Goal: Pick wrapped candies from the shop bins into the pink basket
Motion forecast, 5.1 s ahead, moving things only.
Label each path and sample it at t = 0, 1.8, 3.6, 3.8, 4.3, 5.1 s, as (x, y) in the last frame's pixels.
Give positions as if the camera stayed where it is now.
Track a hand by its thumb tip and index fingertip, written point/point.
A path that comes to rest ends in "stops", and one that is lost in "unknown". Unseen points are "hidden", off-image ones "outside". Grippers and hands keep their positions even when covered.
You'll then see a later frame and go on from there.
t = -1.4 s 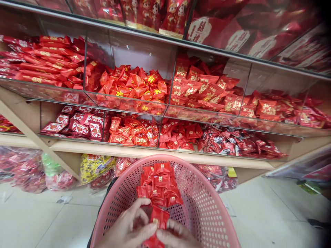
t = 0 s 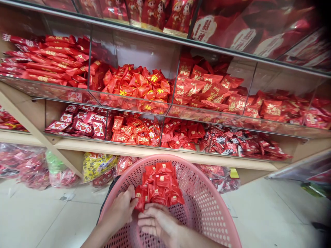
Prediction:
red wrapped candy with gold label: (140, 198) (143, 190) hidden hidden hidden hidden
left hand: (135, 198)/(134, 200) (136, 199)/(138, 200) (156, 222)/(159, 216) (167, 217)/(166, 199) (164, 222)/(168, 209) (147, 222)/(151, 211)
right hand: (145, 213)/(145, 208) (145, 204)/(141, 209) (173, 181)/(173, 165) (179, 179)/(180, 164) (172, 186)/(168, 169) (156, 196)/(152, 187)

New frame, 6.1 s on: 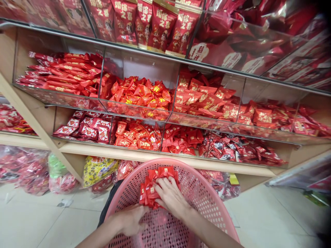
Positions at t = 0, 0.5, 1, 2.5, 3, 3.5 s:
right hand: (157, 200)/(153, 186) (155, 198)/(153, 188) (153, 199)/(152, 189) (146, 215)/(146, 196) (156, 208)/(150, 191) (162, 177)/(157, 165)

